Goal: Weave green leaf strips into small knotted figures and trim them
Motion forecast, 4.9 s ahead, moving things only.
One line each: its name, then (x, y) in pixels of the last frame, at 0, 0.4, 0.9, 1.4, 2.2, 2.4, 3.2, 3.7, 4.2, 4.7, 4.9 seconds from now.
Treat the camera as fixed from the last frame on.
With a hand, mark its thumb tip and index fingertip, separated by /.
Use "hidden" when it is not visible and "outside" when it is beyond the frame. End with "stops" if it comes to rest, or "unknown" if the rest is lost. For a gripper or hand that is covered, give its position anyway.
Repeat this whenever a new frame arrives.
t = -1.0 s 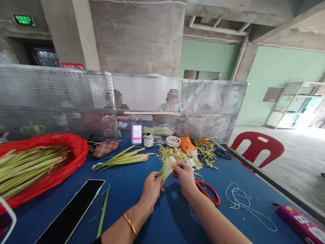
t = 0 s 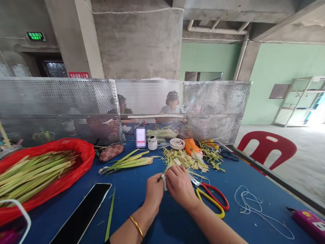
wide green leaf: (167, 170) (167, 173) (168, 173) (170, 172) (171, 176) (169, 179) (170, 171) (170, 194) (169, 201) (170, 203) (169, 204)
white tissue: (164, 181) (172, 175) (175, 175) (190, 165) (184, 173) (177, 170) (190, 172) (197, 173) stops
left hand: (167, 176)/(170, 180) (173, 174)/(173, 178) (175, 175)/(176, 174) (174, 177)/(173, 175) (164, 173)/(168, 176) (165, 174)/(169, 177) (165, 174)/(169, 175) (169, 176)/(170, 170) (168, 171)/(170, 175) stops
right hand: (170, 176)/(167, 178) (176, 171)/(173, 173) (180, 167)/(177, 168) (188, 161)/(186, 161) (182, 167)/(181, 167) (179, 169)/(177, 169) unknown

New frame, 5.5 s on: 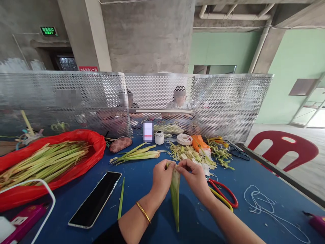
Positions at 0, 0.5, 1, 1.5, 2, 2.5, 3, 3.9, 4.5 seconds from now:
wide green leaf: (175, 192) (175, 189) (172, 186) (174, 189) (174, 188) (175, 187) (173, 182) (170, 180) (174, 169)
thin pale leaf strip: hidden hidden hidden hidden hidden hidden (177, 171) (169, 169) (177, 160)
left hand: (174, 163)/(176, 166) (178, 165)/(179, 169) (174, 163)/(174, 170) (174, 165)/(174, 172) (175, 163)/(175, 168) (173, 163)/(173, 167) (170, 162)/(172, 166) (164, 160)/(167, 162) (176, 163)/(175, 167)
right hand: (177, 166)/(178, 170) (178, 165)/(181, 169) (175, 168)/(178, 172) (176, 168)/(179, 176) (176, 168)/(178, 174) (176, 169)/(176, 172) (177, 169)/(176, 173) (171, 173)/(176, 169) (176, 167)/(177, 174)

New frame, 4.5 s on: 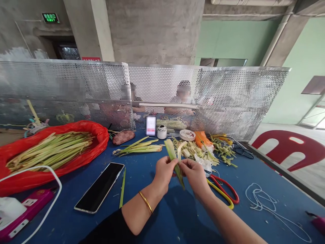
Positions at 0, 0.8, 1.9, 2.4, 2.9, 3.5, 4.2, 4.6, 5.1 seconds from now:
wide green leaf: (176, 163) (174, 159) (161, 155) (161, 144) (153, 140) (160, 146) (160, 149) (156, 147) (157, 147)
red and yellow scissors: (218, 186) (218, 186) (218, 186) (218, 186) (218, 186) (218, 186) (218, 186) (211, 182) (213, 179)
thin pale leaf strip: (180, 155) (180, 156) (185, 164) (169, 171) (177, 163) (172, 168) (175, 164) (170, 162) (172, 161)
left hand: (178, 157)/(177, 161) (175, 158)/(175, 164) (165, 155)/(165, 160) (165, 141)/(166, 146) (161, 140)/(160, 142) (169, 148)/(165, 153) (173, 148)/(170, 148) (168, 145)/(166, 145) (169, 147)/(166, 146)
right hand: (178, 161)/(179, 168) (177, 163)/(180, 168) (187, 158)/(189, 162) (166, 175)/(168, 178) (174, 165)/(173, 168) (169, 171)/(169, 175) (176, 167)/(174, 169) (211, 178)/(208, 174) (213, 182)/(208, 168)

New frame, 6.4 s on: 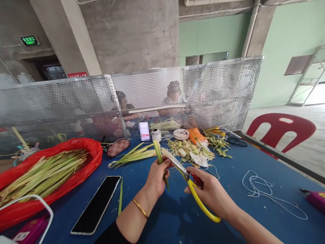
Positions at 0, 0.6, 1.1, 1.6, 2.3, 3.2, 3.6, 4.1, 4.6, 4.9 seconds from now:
wide green leaf: (160, 160) (161, 161) (162, 161) (162, 161) (159, 163) (162, 164) (161, 166) (128, 157) (148, 152) (158, 157)
red and yellow scissors: (192, 182) (193, 182) (193, 182) (193, 181) (192, 182) (193, 182) (199, 173) (203, 172) (196, 172) (192, 180)
thin pale leaf strip: (176, 165) (175, 165) (176, 165) (176, 166) (175, 166) (178, 170) (178, 171) (131, 186) (165, 163) (173, 162)
left hand: (174, 160)/(168, 160) (173, 159)/(168, 160) (174, 159)/(168, 160) (174, 159)/(169, 160) (169, 155)/(166, 157) (174, 158)/(171, 160) (172, 158)/(169, 159) (132, 169)/(130, 166) (159, 151)/(156, 152) (170, 154)/(167, 156)
right hand: (186, 187)/(185, 176) (186, 187)/(185, 172) (185, 187)/(185, 174) (185, 186)/(184, 175) (185, 186)/(184, 173) (185, 186)/(184, 178) (195, 172)/(194, 165) (206, 172)/(206, 164) (190, 176)/(189, 163) (186, 189)/(183, 171)

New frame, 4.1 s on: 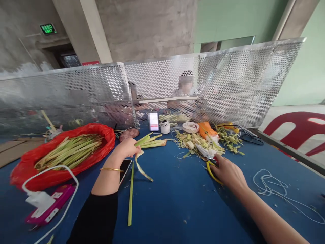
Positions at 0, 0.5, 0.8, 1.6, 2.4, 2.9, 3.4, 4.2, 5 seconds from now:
wide green leaf: (139, 143) (158, 140) (167, 145) (170, 150) (165, 151) (144, 140) (190, 167) (192, 178) (188, 185)
red and yellow scissors: (210, 164) (204, 162) (199, 169) (199, 169) (210, 166) (209, 169) (221, 169) stops
thin pale leaf strip: (141, 169) (173, 151) (182, 151) (186, 154) (183, 155) (139, 165) (145, 162) stops
left hand: (142, 154)/(140, 150) (168, 140)/(165, 140) (180, 143)/(176, 144) (183, 146)/(179, 147) (178, 142)/(176, 143) (155, 143)/(151, 142) (201, 168)/(199, 171) (203, 174)/(198, 167) (198, 163)/(195, 169)
right hand: (213, 164)/(213, 156) (198, 165)/(197, 154) (192, 177)/(191, 160) (192, 172)/(190, 161) (213, 165)/(213, 159) (213, 166)/(213, 162) (203, 158)/(200, 160) (202, 160)/(206, 169) (198, 166)/(200, 172)

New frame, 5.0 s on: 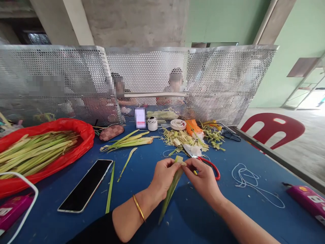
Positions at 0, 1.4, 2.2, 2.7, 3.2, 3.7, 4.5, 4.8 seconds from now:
wide green leaf: (172, 186) (175, 185) (174, 185) (173, 185) (173, 182) (173, 172) (170, 170) (170, 171)
curled green leaf strip: hidden (184, 167) (180, 166) (180, 174) (174, 178) (172, 189) (175, 190) (183, 190)
left hand: (183, 162)/(180, 168) (183, 162)/(179, 168) (179, 161)/(178, 167) (178, 161)/(176, 166) (176, 160)/(174, 166) (173, 159)/(173, 165) (168, 156)/(169, 162) (167, 155)/(167, 161)
right hand: (183, 165)/(185, 171) (183, 166)/(183, 169) (179, 171)/(182, 172) (178, 173)/(179, 173) (176, 174)/(177, 177) (178, 177)/(177, 179) (175, 177)/(176, 183) (174, 175)/(176, 181)

